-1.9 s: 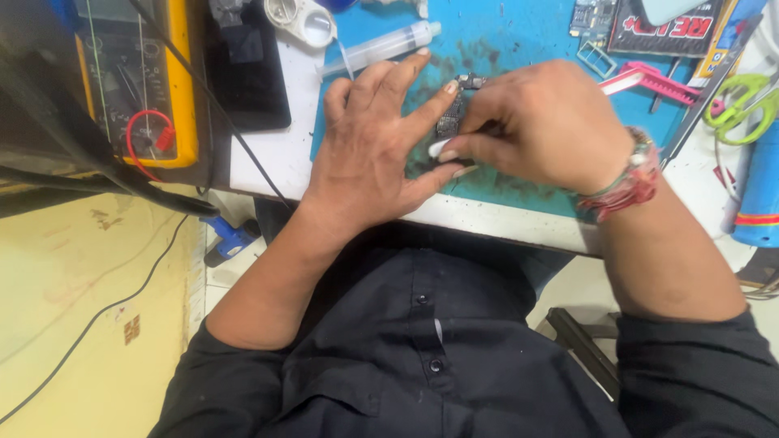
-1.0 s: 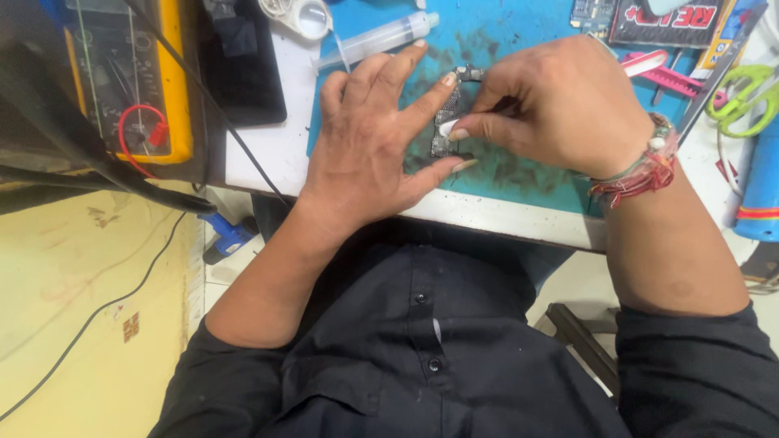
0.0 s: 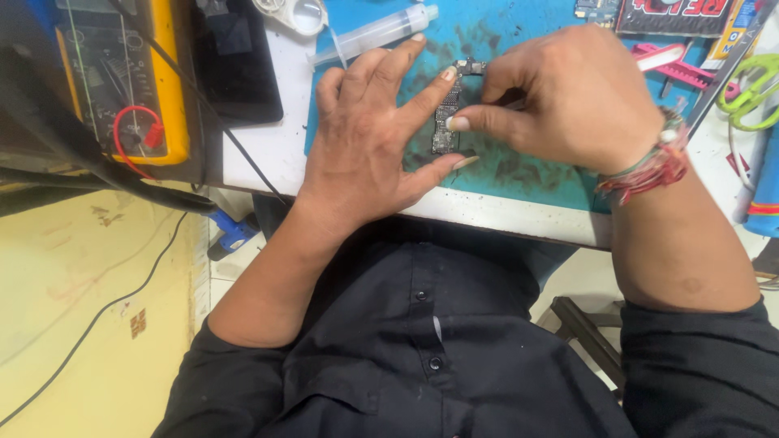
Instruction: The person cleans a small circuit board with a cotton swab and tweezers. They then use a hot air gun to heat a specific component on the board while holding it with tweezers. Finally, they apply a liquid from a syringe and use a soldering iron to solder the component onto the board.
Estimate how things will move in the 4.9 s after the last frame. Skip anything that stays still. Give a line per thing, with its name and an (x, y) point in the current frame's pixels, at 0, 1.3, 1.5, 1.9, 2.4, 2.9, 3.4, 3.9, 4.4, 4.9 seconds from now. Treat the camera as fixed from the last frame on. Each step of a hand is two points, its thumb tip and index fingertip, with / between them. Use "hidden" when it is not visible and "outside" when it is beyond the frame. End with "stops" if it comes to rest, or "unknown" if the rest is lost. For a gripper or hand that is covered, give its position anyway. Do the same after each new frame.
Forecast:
pink and white toothbrush: (651, 58) (641, 70) (650, 55) (661, 56) (658, 53) (661, 55) (655, 58) (669, 61) (676, 59) (704, 61)
right hand: (458, 126)/(493, 106) (460, 120)/(494, 101) (460, 116)/(492, 95) (467, 107)/(507, 88) (467, 106)/(506, 86) (466, 119)/(505, 100) (463, 119)/(500, 100) (478, 74)/(519, 71) (484, 70)/(525, 70) (496, 59)/(535, 59)

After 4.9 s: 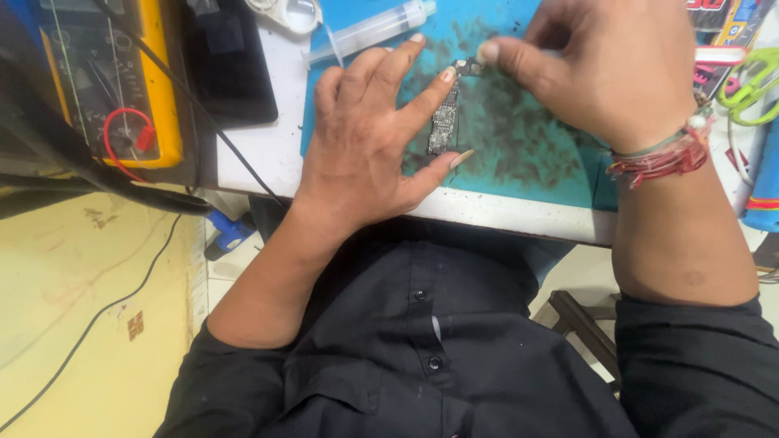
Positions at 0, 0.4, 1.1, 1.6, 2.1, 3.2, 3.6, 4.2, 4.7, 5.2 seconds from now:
small circuit board: (446, 113) (443, 115) (461, 121) (464, 125) (468, 126) (443, 146) (459, 134) (458, 134) (452, 131) (457, 85)
pink and white toothbrush: (706, 56) (695, 56) (698, 35) (682, 51) (702, 44) (649, 59) (695, 48) (696, 55) (718, 61) (717, 61)
left hand: (457, 160)/(446, 79) (449, 157)/(447, 79) (480, 161)/(465, 90) (481, 145)/(473, 97) (479, 144)/(470, 96) (478, 147)/(470, 98) (476, 148)/(466, 99) (475, 151)/(462, 102) (430, 157)/(447, 110) (436, 140)/(456, 86)
right hand: (492, 56)/(533, 55) (507, 37)/(535, 39) (514, 116)/(540, 90) (493, 130)/(519, 103) (500, 128)/(524, 103) (484, 129)/(504, 108) (492, 123)/(521, 100) (486, 128)/(512, 105) (506, 96)/(544, 77) (514, 123)/(531, 97)

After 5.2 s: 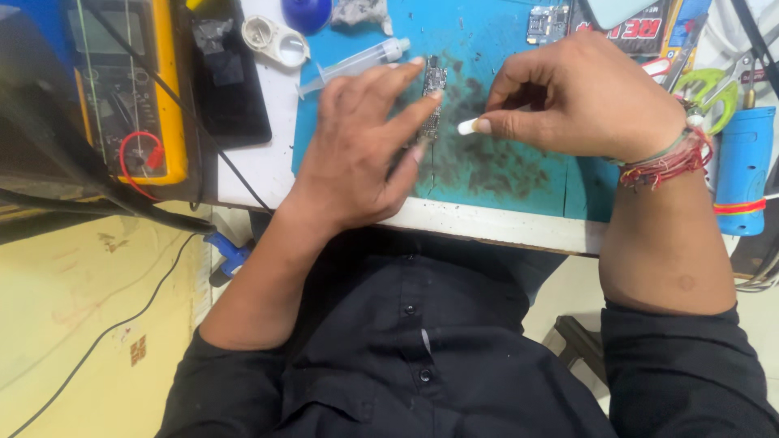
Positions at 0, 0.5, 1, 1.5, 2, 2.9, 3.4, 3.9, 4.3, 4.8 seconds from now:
pink and white toothbrush: (651, 68) (644, 64) (632, 65) (592, 89) (612, 85) (609, 93) (637, 67) (657, 64) (662, 61) (665, 62)
left hand: (417, 149)/(431, 101) (437, 162)/(429, 113) (430, 158)/(436, 108) (433, 160)/(436, 105) (432, 164)/(434, 110) (437, 167)/(437, 110) (437, 165)/(436, 106) (448, 174)/(427, 84) (403, 141)/(413, 114) (400, 144)/(408, 130)
right hand: (485, 131)/(500, 108) (484, 127)/(493, 107) (465, 135)/(477, 117) (445, 142)/(457, 123) (447, 142)/(464, 126) (454, 147)/(464, 130) (459, 110)/(479, 97) (482, 72)/(512, 68) (488, 66)/(514, 64) (492, 62)/(515, 59)

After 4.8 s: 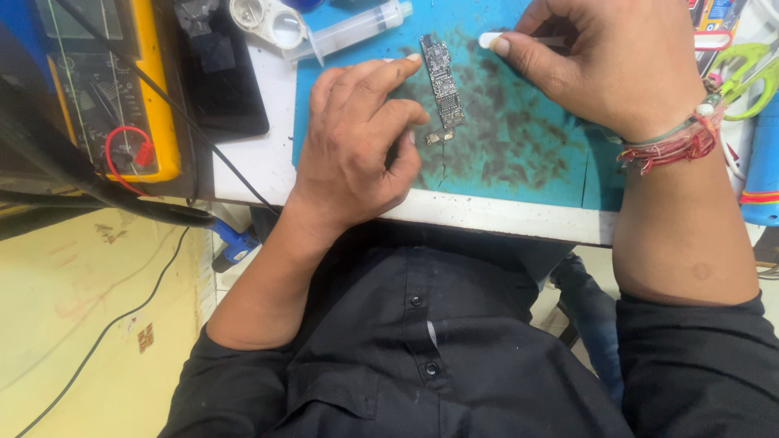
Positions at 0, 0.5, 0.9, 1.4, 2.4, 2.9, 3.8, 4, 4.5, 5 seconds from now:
small circuit board: (443, 86) (441, 88) (439, 108) (454, 105) (449, 105) (452, 111) (470, 108) (471, 107) (469, 95) (468, 95)
pink and white toothbrush: (704, 41) (699, 43) (694, 52) (702, 41) (677, 41) (692, 27) outside (584, 4) outside outside
left hand: (406, 135)/(414, 121) (412, 140)/(446, 108) (438, 142)/(455, 93) (448, 132)/(447, 81) (438, 134)/(448, 91) (437, 139)/(447, 98) (452, 136)/(463, 84) (443, 137)/(457, 85) (442, 127)/(461, 76) (443, 126)/(461, 73)
right hand: (506, 43)/(532, 39) (502, 46)/(527, 42) (494, 49)/(526, 45) (492, 61)/(525, 50) (485, 101)/(503, 87) (492, 41)/(526, 43) (546, 22)/(568, 6) (613, 12)/outside (756, 27)/(773, 15) (713, 103)/(726, 105)

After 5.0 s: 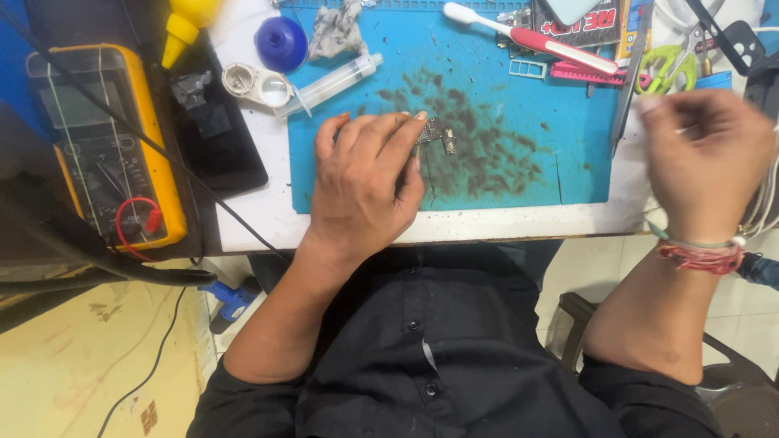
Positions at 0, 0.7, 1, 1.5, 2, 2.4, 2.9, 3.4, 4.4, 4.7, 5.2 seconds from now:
metal tweezers: (629, 85) (560, 140) (546, 100) (529, 116) (534, 125) (535, 128) (537, 124) stops
left hand: (411, 162)/(420, 115) (418, 165)/(421, 132) (424, 166)/(425, 141) (435, 174)/(435, 144) stops
right hand: (656, 113)/(669, 113) (526, 140)/(539, 127) (478, 112)/(484, 103) (467, 116)/(469, 103) (466, 127)/(472, 119) (465, 129)/(469, 122) (463, 127)/(469, 123) (466, 125)/(471, 117) stops

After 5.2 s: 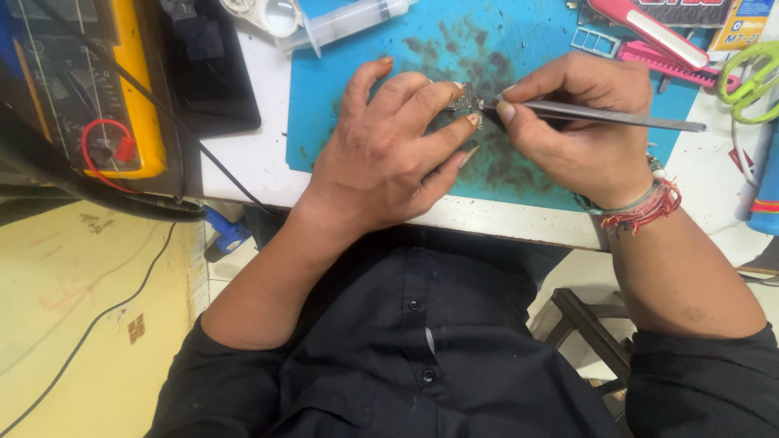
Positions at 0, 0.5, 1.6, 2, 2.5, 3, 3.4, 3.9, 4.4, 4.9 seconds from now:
small circuit board: (459, 106) (459, 106) (439, 86) (438, 85) (437, 86) (438, 86) (437, 90) (437, 110) stops
metal tweezers: (592, 114) (590, 112) (550, 134) (546, 136) (538, 137) (538, 139) (557, 133) (572, 126) (646, 74) (626, 113)
black hot air gun with hose: (12, 128) (12, 128) (12, 128) (12, 128) (12, 128) (12, 128) (12, 128) (12, 128) outside outside
left hand: (459, 154)/(465, 122) (459, 155)/(465, 122) (436, 118)/(441, 93) (437, 119)/(442, 94) (437, 119)/(444, 96) (440, 120)/(445, 99) (441, 123)/(442, 101) (446, 152)/(436, 138) (50, 149)/(2, 135) (39, 136)/outside
right hand: (509, 103)/(519, 98) (508, 98)/(519, 94) (494, 111)/(496, 97) (497, 110)/(496, 95) (491, 109)/(490, 94) (490, 109)/(488, 95) (510, 102)/(512, 92) (514, 133)/(517, 119) (629, 36)/(594, 20) (577, 85)/(594, 53)

